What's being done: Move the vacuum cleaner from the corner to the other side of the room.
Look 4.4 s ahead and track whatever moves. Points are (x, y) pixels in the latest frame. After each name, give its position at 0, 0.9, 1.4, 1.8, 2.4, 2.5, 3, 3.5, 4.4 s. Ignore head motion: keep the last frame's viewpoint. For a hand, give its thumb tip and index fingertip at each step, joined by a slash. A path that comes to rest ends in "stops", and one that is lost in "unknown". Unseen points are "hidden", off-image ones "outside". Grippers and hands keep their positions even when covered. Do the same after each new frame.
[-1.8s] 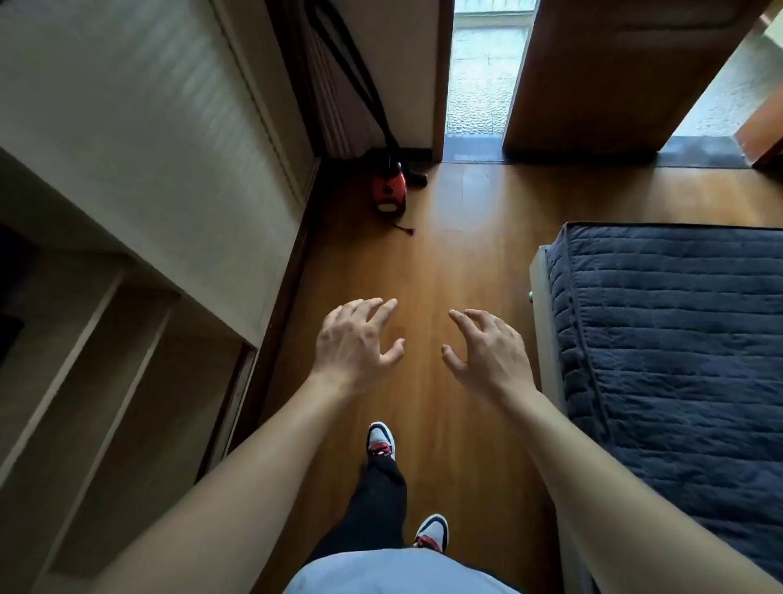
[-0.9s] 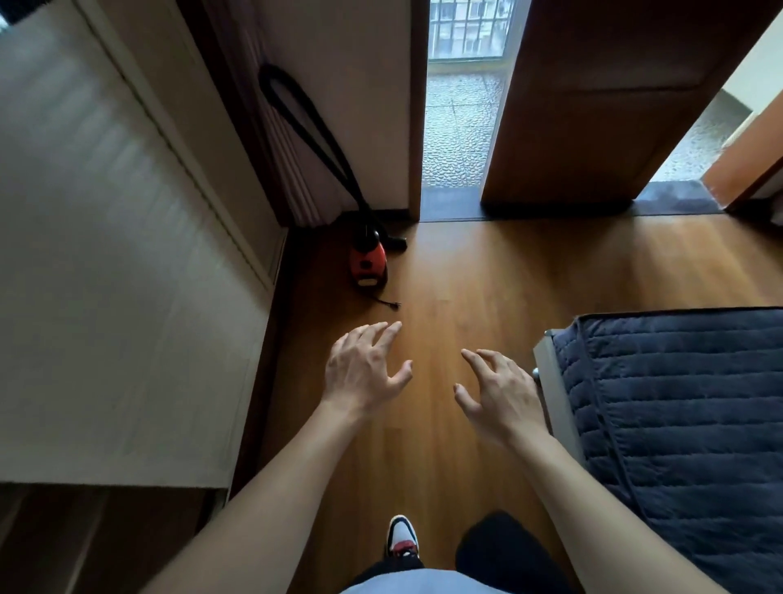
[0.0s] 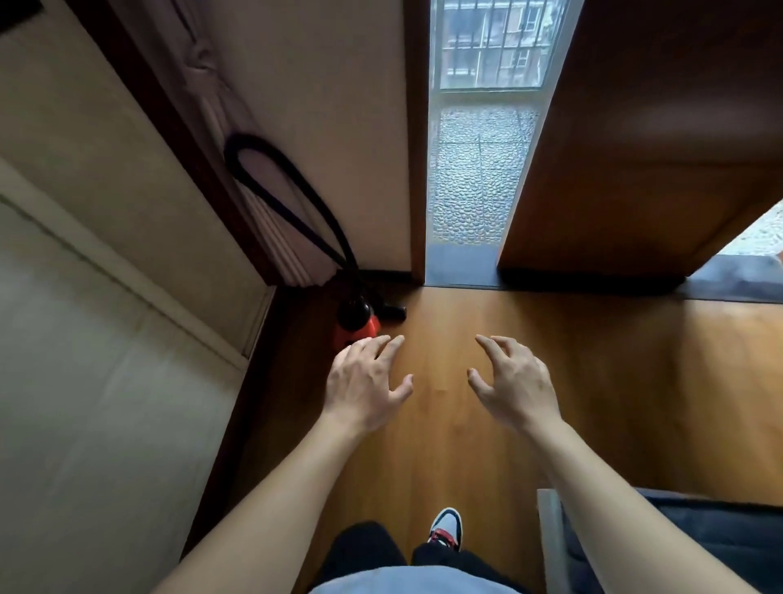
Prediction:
left hand: (410, 374)/(397, 333) (418, 204)/(405, 189) (391, 193)/(369, 189) (390, 209)/(366, 218) (382, 261)/(360, 265) (380, 274)/(360, 276) (363, 303)/(349, 303) (355, 303)/(348, 308) (356, 302)/(355, 303)
right hand: (469, 369)/(481, 336) (461, 203)/(465, 183) (423, 190)/(413, 175) (417, 196)/(401, 190) (399, 243)/(386, 235) (394, 254)/(383, 247) (372, 284)/(364, 273) (360, 279)/(353, 267) (349, 285)/(348, 281)

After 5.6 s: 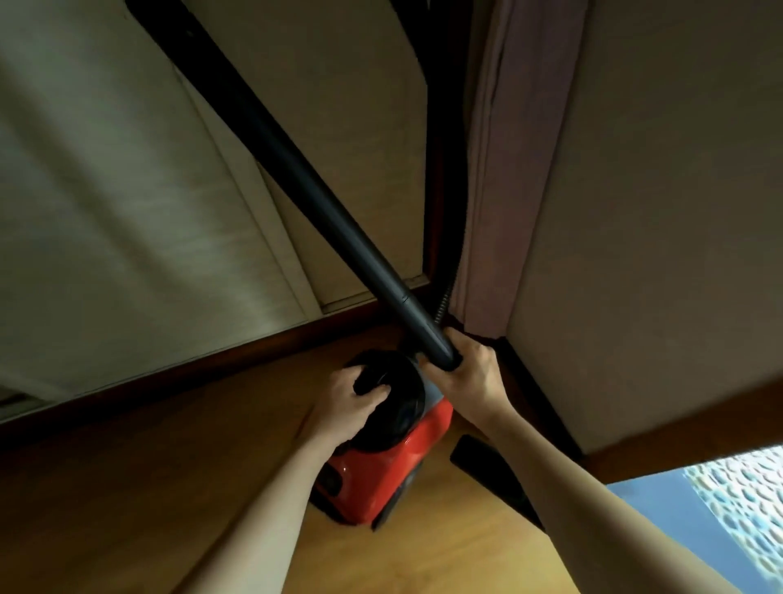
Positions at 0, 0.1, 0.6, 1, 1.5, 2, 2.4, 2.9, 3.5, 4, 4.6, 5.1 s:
red and black vacuum cleaner: (383, 438) (354, 433) (12, 459) outside hidden hidden hidden hidden hidden hidden hidden hidden
left hand: (388, 389)/(385, 395) (363, 368)/(357, 376) unknown
right hand: (421, 361)/(432, 358) (398, 339)/(409, 329) outside unknown

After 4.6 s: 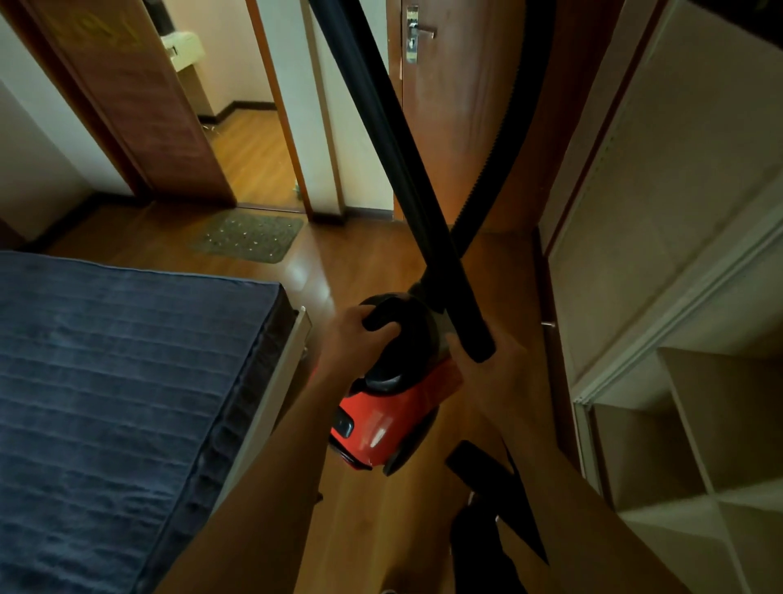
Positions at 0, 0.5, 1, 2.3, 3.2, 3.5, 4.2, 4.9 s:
red and black vacuum cleaner: (389, 387) (452, 251) (433, 201) (287, 116) (207, 116) (150, 116) (73, 110) outside
black power cord with plug: (318, 496) (433, 303) (416, 260) (291, 148) (229, 146) (188, 143) (95, 136) hidden
left hand: (395, 324)/(385, 340) (439, 220)/(434, 228) (414, 182)/(414, 185) (270, 110)/(272, 110) (185, 112)/(186, 116) (133, 112)/(135, 116) (52, 109)/(54, 105) outside
right hand: (450, 338)/(457, 334) (490, 209)/(497, 210) (454, 167)/(465, 160) (289, 86)/(294, 89) (200, 95)/(204, 94) (146, 94)/(151, 93) (65, 94)/(69, 90) outside

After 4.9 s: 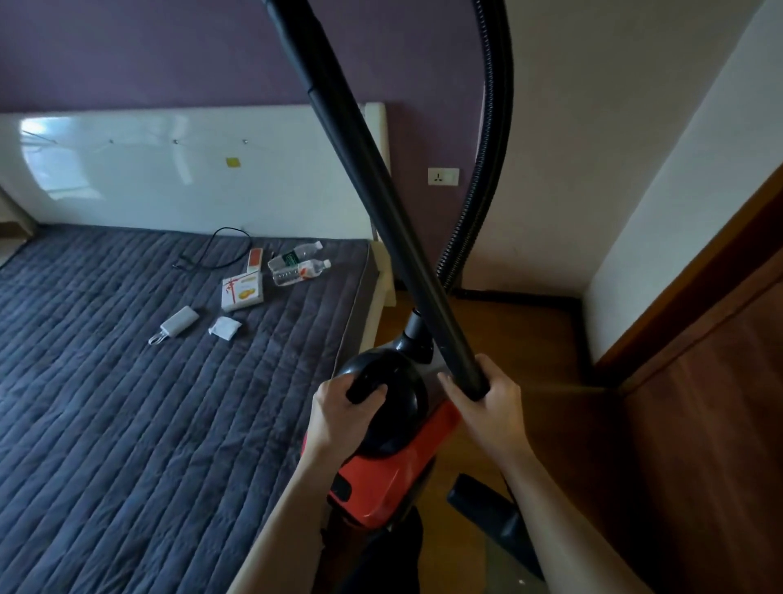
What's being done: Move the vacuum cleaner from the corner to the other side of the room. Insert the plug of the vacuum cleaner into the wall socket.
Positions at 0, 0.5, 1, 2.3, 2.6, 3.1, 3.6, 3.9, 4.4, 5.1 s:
red and black vacuum cleaner: (384, 441) (398, 286) (435, 229) (498, 257) (497, 288) (500, 306) (506, 310) stops
left hand: (381, 388)/(376, 403) (405, 247)/(402, 245) (443, 198)/(442, 196) (510, 241)/(512, 235) (508, 277)/(507, 276) (508, 297)/(506, 299) (513, 300)/(514, 300) stops
right hand: (442, 379)/(451, 383) (435, 228)/(443, 232) (480, 170)/(487, 179) (566, 230)/(572, 231) (556, 264)/(560, 263) (551, 272)/(557, 272) (558, 271)/(563, 271) (560, 274)/(566, 272) (562, 277)/(567, 277) (562, 282)/(567, 282)

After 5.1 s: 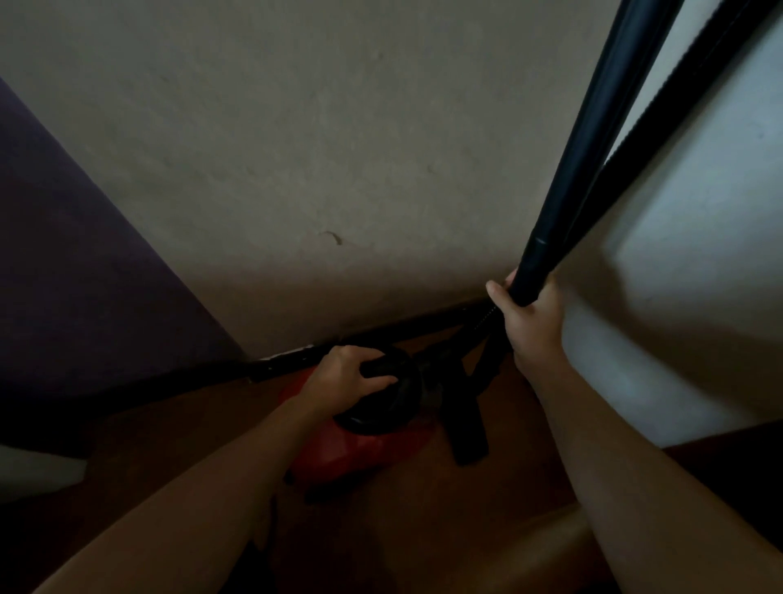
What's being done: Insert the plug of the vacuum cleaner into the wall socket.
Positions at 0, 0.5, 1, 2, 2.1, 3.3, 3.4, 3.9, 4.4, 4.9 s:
red and black vacuum cleaner: (365, 419) (359, 423) (350, 428) (321, 430) (318, 432) (332, 429) stops
black power cord with plug: (270, 521) (270, 521) (270, 521) (270, 521) (270, 521) (217, 589) outside (209, 560) (209, 560) (266, 522)
left hand: (392, 378)/(392, 362) (387, 379)/(382, 357) (344, 396)/(338, 366) (280, 441)/(274, 424) (285, 437)/(278, 418) (280, 494)/(274, 495) (271, 488)/(266, 491) (267, 451)/(276, 432) (269, 445)/(275, 434) (243, 460)/(244, 457)
right hand: (491, 287)/(511, 287) (485, 285)/(502, 280) (507, 292)/(537, 267) (307, 412)/(300, 387) (303, 412)/(297, 387) (317, 412)/(332, 401) stops

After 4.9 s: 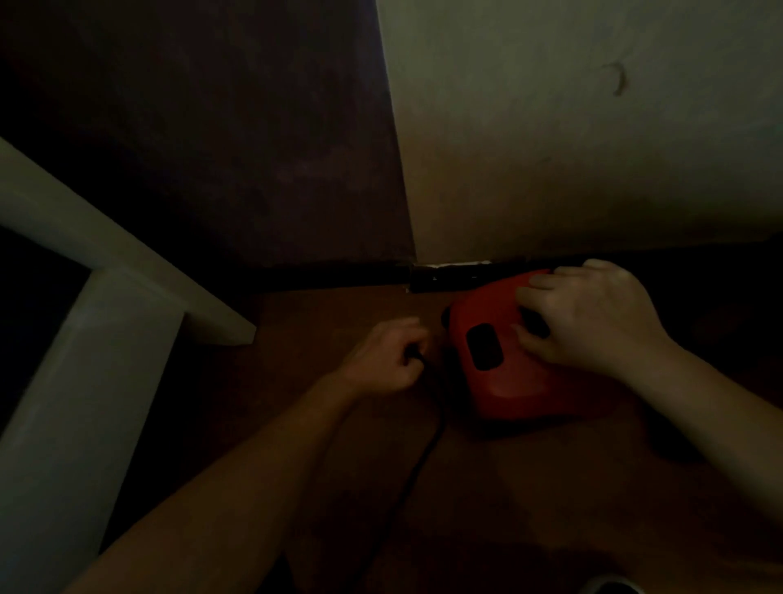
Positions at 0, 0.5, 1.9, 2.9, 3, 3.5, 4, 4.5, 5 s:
black power cord with plug: (434, 435) (472, 478) (439, 470) (430, 457) (430, 455) (413, 472) (407, 450) (410, 464) (412, 449)
left hand: (415, 361)/(417, 358) (467, 442)/(448, 438) (454, 412)/(448, 431) (458, 419)/(450, 394) (456, 406)/(450, 396) (449, 424)/(448, 431) (437, 375)/(437, 357) (450, 391)/(439, 407) (417, 373)/(423, 372)

